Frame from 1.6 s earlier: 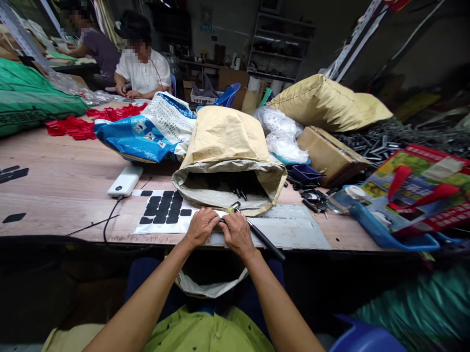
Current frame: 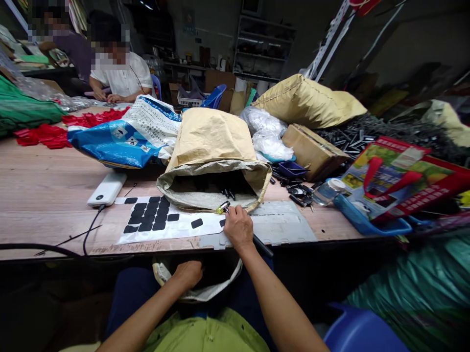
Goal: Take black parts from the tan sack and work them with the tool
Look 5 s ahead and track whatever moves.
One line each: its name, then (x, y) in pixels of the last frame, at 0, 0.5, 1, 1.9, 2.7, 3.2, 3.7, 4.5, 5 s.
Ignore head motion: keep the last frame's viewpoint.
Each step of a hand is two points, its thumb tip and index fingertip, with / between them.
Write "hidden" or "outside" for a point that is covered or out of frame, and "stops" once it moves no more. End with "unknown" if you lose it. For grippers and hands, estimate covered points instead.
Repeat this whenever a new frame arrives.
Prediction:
metal hand tool with yellow head and black handle: (246, 232) (247, 230) (246, 231) (241, 227) (227, 238) (244, 227) stops
black plastic part: hidden hidden hidden (208, 219) (205, 218) (207, 219) (208, 220) (208, 216) (207, 275)
left hand: (205, 270)/(203, 273) (214, 266)/(213, 269) unknown
right hand: (229, 214)/(229, 213) (229, 214)/(229, 212) (229, 214)/(230, 212) (233, 214)/(230, 209) (218, 222)/(215, 214) (231, 211)/(227, 206) stops

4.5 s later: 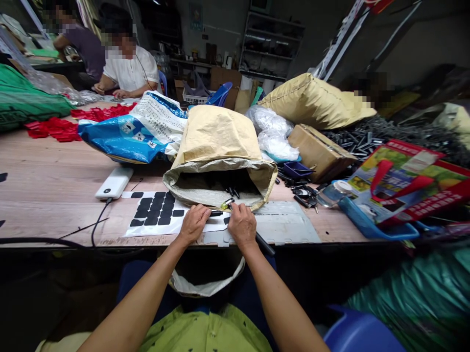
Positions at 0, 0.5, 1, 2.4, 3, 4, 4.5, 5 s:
metal hand tool with yellow head and black handle: (248, 227) (248, 227) (249, 227) (249, 228) (248, 226) (231, 233) (247, 230) (247, 230)
black plastic part: (212, 213) (211, 271) hidden hidden hidden hidden hidden hidden
black plastic part: hidden hidden hidden (217, 195) (212, 217) stops
left hand: (210, 209)/(209, 218) (211, 271)/(213, 272) unknown
right hand: (234, 212)/(232, 204) (234, 212)/(232, 205) (234, 213)/(232, 205) (234, 213)/(233, 206) (237, 211)/(233, 204) (225, 219)/(219, 210) (235, 215)/(231, 208) (233, 215)/(231, 208)

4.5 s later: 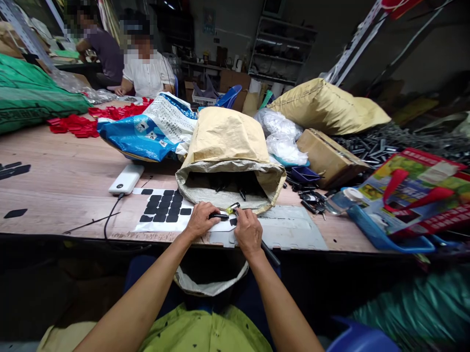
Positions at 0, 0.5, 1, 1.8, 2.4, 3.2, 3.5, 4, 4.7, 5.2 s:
metal hand tool with yellow head and black handle: (253, 233) (252, 233) (252, 233) (253, 233) (253, 234) (253, 234) (253, 234) (253, 234) (251, 230) (243, 240)
black plastic part: (218, 216) (218, 214) (217, 214) (219, 216) (223, 229) hidden hidden hidden hidden hidden
black plastic part: hidden hidden hidden hidden hidden hidden hidden (219, 193) (216, 218) (215, 218)
left hand: (219, 218)/(220, 215) (219, 212)/(218, 216) (217, 210)/(215, 218) (218, 212)/(215, 220) (222, 231)/(223, 230) unknown
right hand: (241, 217)/(237, 210) (239, 217)/(237, 210) (237, 218)/(236, 210) (219, 219)/(222, 218) (234, 214)/(237, 212) (234, 215)/(237, 212) (234, 215)/(237, 212) (234, 215)/(237, 212) (244, 220)/(243, 218) (239, 228)/(234, 221)

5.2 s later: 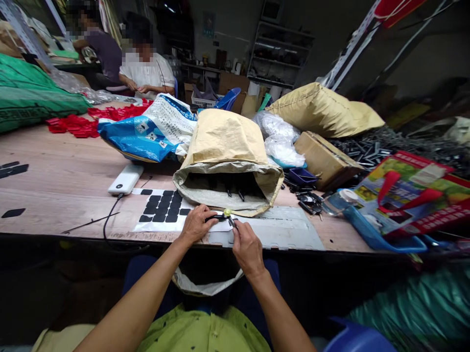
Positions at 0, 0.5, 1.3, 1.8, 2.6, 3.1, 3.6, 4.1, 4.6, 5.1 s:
metal hand tool with yellow head and black handle: (242, 240) (238, 237) (248, 229) (248, 229) (248, 230) (248, 229) (248, 230) (249, 230) (246, 227) (244, 237)
left hand: (217, 219)/(218, 214) (217, 220)/(218, 214) (210, 209)/(209, 221) (211, 210)/(209, 222) (200, 269)/(202, 267) (230, 257)/(229, 260) (230, 192)/(226, 194) (213, 223)/(212, 220) (218, 221)/(217, 217) (218, 221)/(217, 217)
right hand: (238, 228)/(234, 221) (233, 224)/(229, 218) (239, 218)/(238, 213) (238, 219)/(238, 213) (239, 220)/(238, 214) (238, 220)/(238, 215) (238, 220)/(238, 214) (239, 219)/(238, 215) (241, 217)/(239, 211) (238, 227)/(234, 220)

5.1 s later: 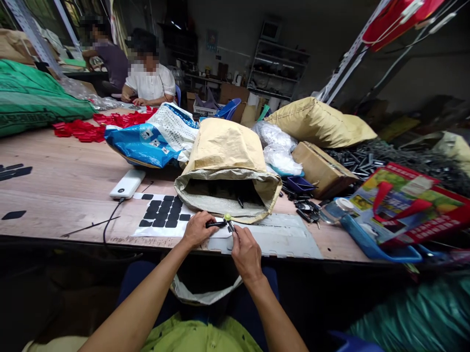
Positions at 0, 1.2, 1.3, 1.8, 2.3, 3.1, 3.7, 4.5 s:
metal hand tool with yellow head and black handle: (242, 243) (248, 235) (249, 236) (247, 236) (248, 236) (250, 241) (248, 237) (244, 243)
black plastic part: (215, 224) (215, 222) (215, 222) (215, 222) (214, 272) hidden hidden hidden
left hand: (216, 227)/(215, 223) (215, 219)/(214, 224) (214, 218)/(213, 225) (213, 217)/(210, 227) (214, 272)/(214, 273) (247, 202)/(237, 202) (215, 223)/(214, 224) (218, 226)/(218, 224)
right hand: (236, 233)/(233, 226) (239, 224)/(238, 219) (239, 223)/(238, 219) (239, 224)/(238, 220) (239, 224)/(238, 220) (239, 227)/(238, 222) (238, 225)/(237, 221) (239, 234)/(234, 222)

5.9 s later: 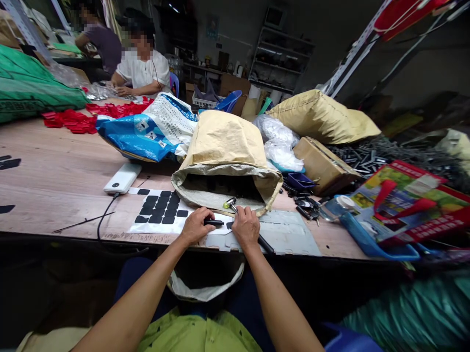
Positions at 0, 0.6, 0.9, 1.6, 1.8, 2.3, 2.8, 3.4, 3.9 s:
metal hand tool with yellow head and black handle: (249, 227) (248, 225) (249, 226) (249, 226) (250, 227) (248, 227) (248, 233) (238, 245) (254, 229)
black plastic part: (213, 222) (219, 278) hidden hidden hidden hidden hidden hidden hidden
left hand: (213, 225)/(213, 220) (219, 274)/(213, 277) (193, 268)/(193, 268) (213, 189)/(208, 187) (211, 190)/(207, 189) (219, 226)/(218, 221) (220, 224)/(220, 220) (219, 224)/(221, 219) (215, 225)/(217, 220)
right hand: (238, 214)/(237, 209) (239, 214)/(238, 211) (239, 214)/(238, 211) (238, 215)/(238, 212) (238, 215)/(238, 213) (238, 214)/(238, 212) (243, 225)/(238, 213) (234, 233)/(229, 223) (243, 215)/(241, 209)

